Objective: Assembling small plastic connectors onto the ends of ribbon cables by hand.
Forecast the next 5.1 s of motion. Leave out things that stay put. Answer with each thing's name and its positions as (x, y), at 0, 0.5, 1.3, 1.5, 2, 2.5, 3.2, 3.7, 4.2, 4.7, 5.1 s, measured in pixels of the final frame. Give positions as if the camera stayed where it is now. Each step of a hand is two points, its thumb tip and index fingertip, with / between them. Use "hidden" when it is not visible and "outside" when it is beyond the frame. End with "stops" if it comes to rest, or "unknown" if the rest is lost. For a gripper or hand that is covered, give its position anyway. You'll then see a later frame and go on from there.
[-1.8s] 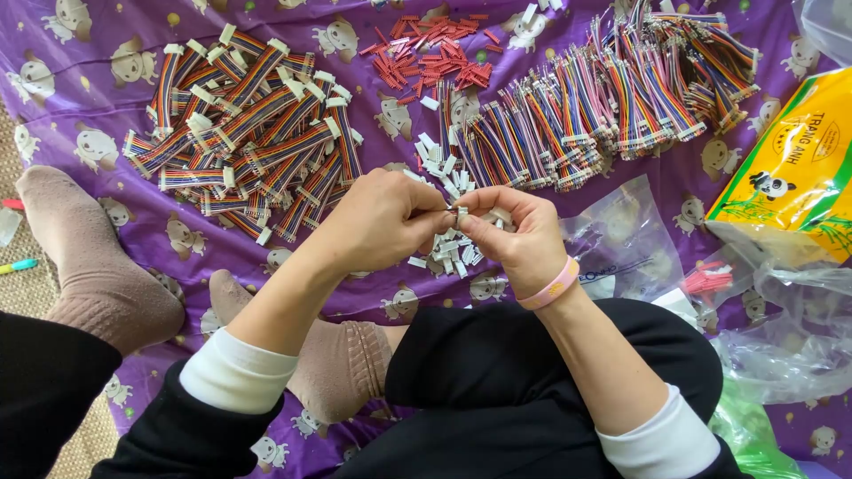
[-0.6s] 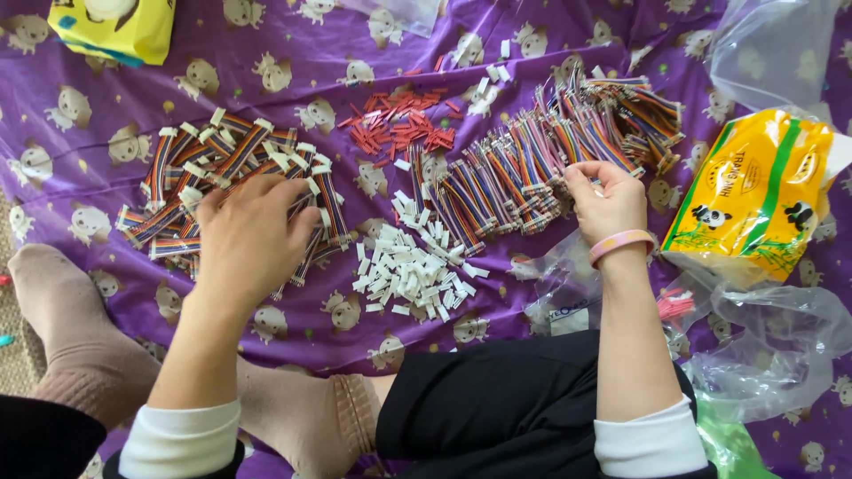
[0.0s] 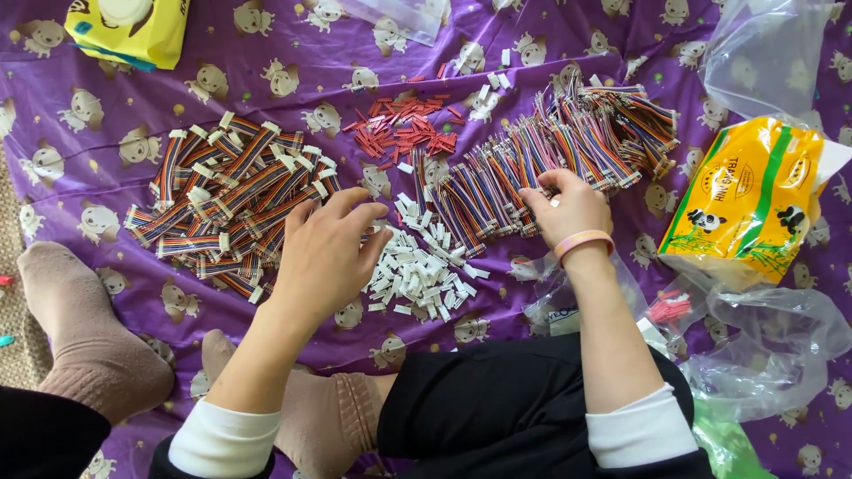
rainbow ribbon cable: hidden (452, 254) (406, 242) (404, 260) (417, 300) (416, 298) (439, 259) (427, 252) (435, 274) stops
white plastic connector: hidden hidden hidden hidden hidden hidden hidden (452, 252) (443, 266) stops
left hand: (385, 234)/(387, 210) (440, 252)/(446, 233) (404, 223)/(424, 224) (399, 219)/(422, 213) (440, 266)/(453, 284) (439, 265)/(457, 277) (443, 268)/(452, 269) (419, 259)/(429, 252) (430, 286)/(442, 280) (418, 293)/(425, 293) (416, 292)/(423, 294)
right hand: (528, 193)/(539, 186) (463, 255)/(463, 249) (424, 285)/(426, 290) (428, 296)/(424, 297) (445, 247)/(431, 248) (450, 249)/(440, 245) (447, 242)/(446, 246) (468, 246)/(449, 230) (451, 264)/(441, 252) (453, 271)/(443, 264) (449, 272)/(439, 262)

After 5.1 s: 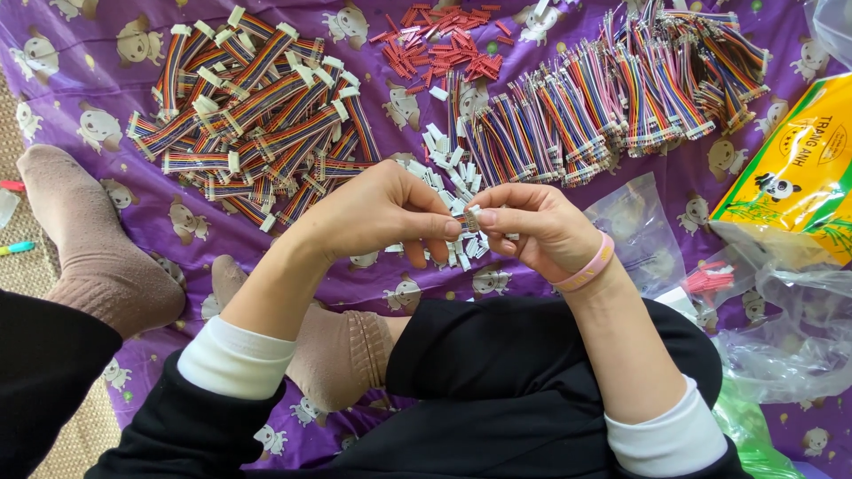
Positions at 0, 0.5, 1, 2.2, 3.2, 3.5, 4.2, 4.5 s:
rainbow ribbon cable: (465, 221) (459, 219) (459, 204) (461, 203) (461, 202) (455, 197) (287, 146) (287, 146)
white plastic connector: (474, 213) (471, 215) (468, 201) (470, 205) (472, 203) (464, 200) (323, 134) (323, 134)
left hand: (451, 235)/(456, 239) (447, 232)/(451, 242) (454, 217)/(454, 231) (451, 213)/(452, 232) (452, 203)/(446, 208) (445, 202)/(440, 214) (478, 188)/(478, 175) (486, 187)/(487, 178)
right hand: (486, 218)/(476, 206) (480, 219)/(474, 206) (468, 209)/(469, 194) (468, 210)/(469, 195) (471, 202)/(472, 188) (464, 203)/(464, 190) (536, 175)/(534, 183) (500, 189)/(506, 192)

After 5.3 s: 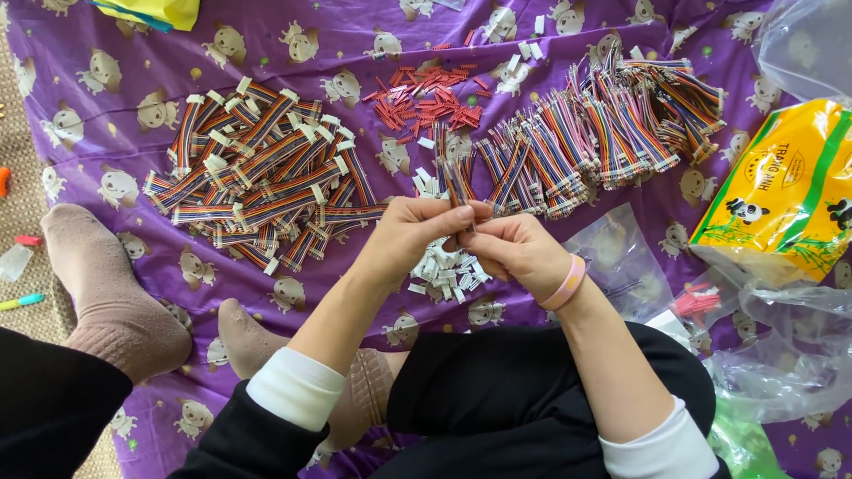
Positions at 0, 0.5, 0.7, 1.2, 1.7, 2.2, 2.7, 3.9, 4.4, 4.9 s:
rainbow ribbon cable: (457, 200) (446, 231) (453, 266) (449, 272) (472, 232) (457, 234) (463, 260) (448, 256) (449, 252) (446, 244)
left hand: (472, 210)/(479, 219) (451, 201)/(470, 198) (478, 237)/(490, 238) (473, 247)/(485, 247) (475, 237)/(484, 236) (452, 242)/(460, 241) (457, 272)/(469, 269) (439, 268)/(441, 278) (442, 264)/(444, 274) (439, 258)/(443, 273)
right hand: (465, 235)/(472, 267) (457, 269)/(452, 280) (494, 204)/(471, 209) (480, 217)/(472, 226) (477, 206)/(476, 216) (487, 234)/(470, 213) (472, 255)/(459, 238) (470, 255)/(460, 239) (467, 253)/(460, 237) (460, 244)/(457, 231)

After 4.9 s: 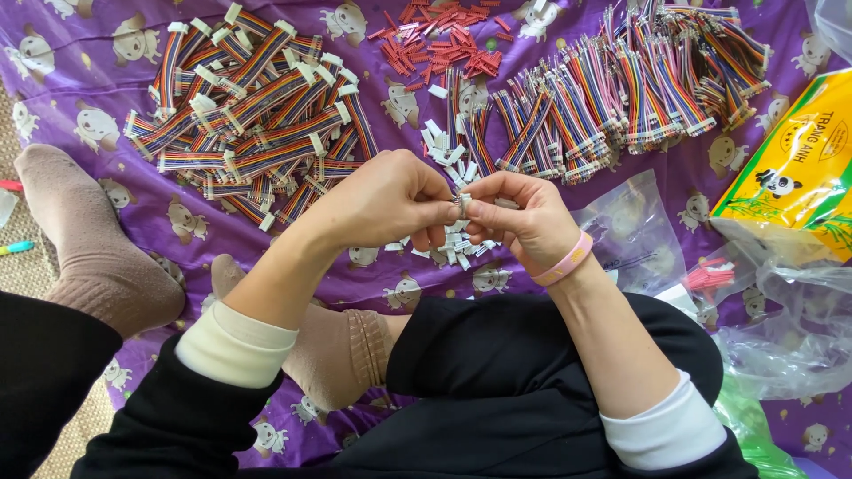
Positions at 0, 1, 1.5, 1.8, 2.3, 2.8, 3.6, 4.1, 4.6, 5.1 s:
rainbow ribbon cable: (455, 204) (456, 198) (454, 191) (452, 192) (445, 194) (446, 195) (440, 183) (448, 180) (427, 168) (369, 162)
white plastic connector: (465, 204) (464, 195) (467, 187) (462, 189) (457, 197) (458, 198) (458, 187) (463, 183) (428, 173) (393, 163)
left hand: (448, 218)/(451, 235) (451, 211)/(453, 226) (441, 204)/(443, 223) (439, 206)/(445, 227) (435, 208)/(440, 220) (437, 203)/(442, 215) (429, 187)/(435, 186) (442, 188)/(441, 189) (434, 179)/(438, 183) (425, 174)/(427, 158)
right hand: (469, 204)/(467, 190) (468, 198)/(468, 185) (470, 185)/(469, 174) (464, 194)/(463, 181) (456, 202)/(458, 188) (458, 204)/(458, 188) (460, 191)/(458, 177) (464, 185)/(460, 173) (485, 185)/(479, 173) (498, 162)/(521, 166)

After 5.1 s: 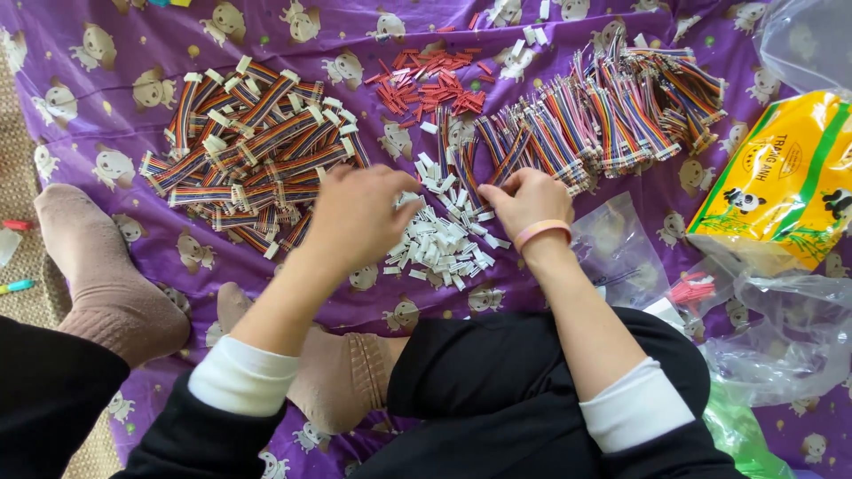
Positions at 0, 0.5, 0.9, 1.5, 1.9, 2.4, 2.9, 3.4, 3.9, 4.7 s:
rainbow ribbon cable: (362, 196) (312, 192) stops
rainbow ribbon cable: (509, 162) (499, 155) (459, 169) (431, 179) (416, 204) (433, 259) (432, 259) (431, 260) (430, 258) (450, 212)
white plastic connector: (384, 194) (351, 186) stops
left hand: (414, 204)/(416, 190) (483, 174)/(482, 170) (475, 200)/(487, 200) (451, 189)/(466, 191) (408, 160)/(430, 157) (460, 228)/(473, 232) (460, 231)/(475, 234) (458, 228)/(474, 241) (457, 225)/(473, 236) (445, 212)/(456, 212)
right hand: (483, 191)/(504, 194) (487, 195)/(490, 191) (462, 218)/(459, 214) (450, 216)/(442, 219) (430, 244)/(425, 244) (463, 211)/(458, 209) (459, 218)/(459, 209) (458, 215)/(453, 207) (455, 202)/(449, 200) (491, 186)/(467, 170)

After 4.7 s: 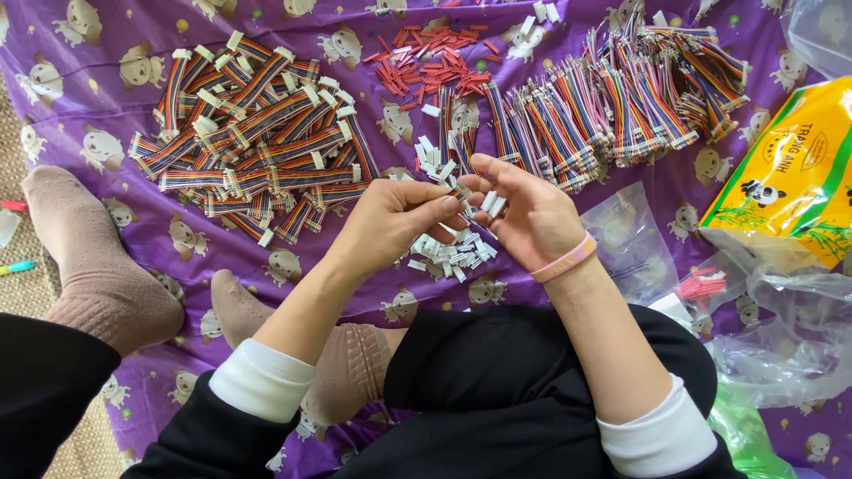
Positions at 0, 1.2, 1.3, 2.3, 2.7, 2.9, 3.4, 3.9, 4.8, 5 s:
rainbow ribbon cable: (461, 202) (456, 231) (457, 231) (449, 224) (447, 217) (451, 209) (451, 211) (444, 213) stops
white plastic connector: (489, 202) (467, 221) (467, 222) (460, 222) (458, 217) (460, 207) (464, 208) (455, 213) (458, 205) (457, 207)
left hand: (454, 201)/(465, 201) (446, 239)/(451, 247) (446, 239)/(451, 247) (443, 239)/(442, 245) (437, 226)/(441, 239) (452, 228)/(456, 235) (435, 216)/(436, 233) (430, 219)/(440, 232) (441, 209)/(434, 211) (437, 212)/(429, 222)
right hand: (503, 174)/(477, 156) (479, 228)/(466, 203) (478, 228)/(465, 203) (473, 226)/(463, 206) (461, 225)/(460, 206) (467, 214)/(464, 197) (467, 214)/(465, 195) (456, 221)/(456, 202) (461, 210)/(460, 195) (460, 210)/(458, 194)

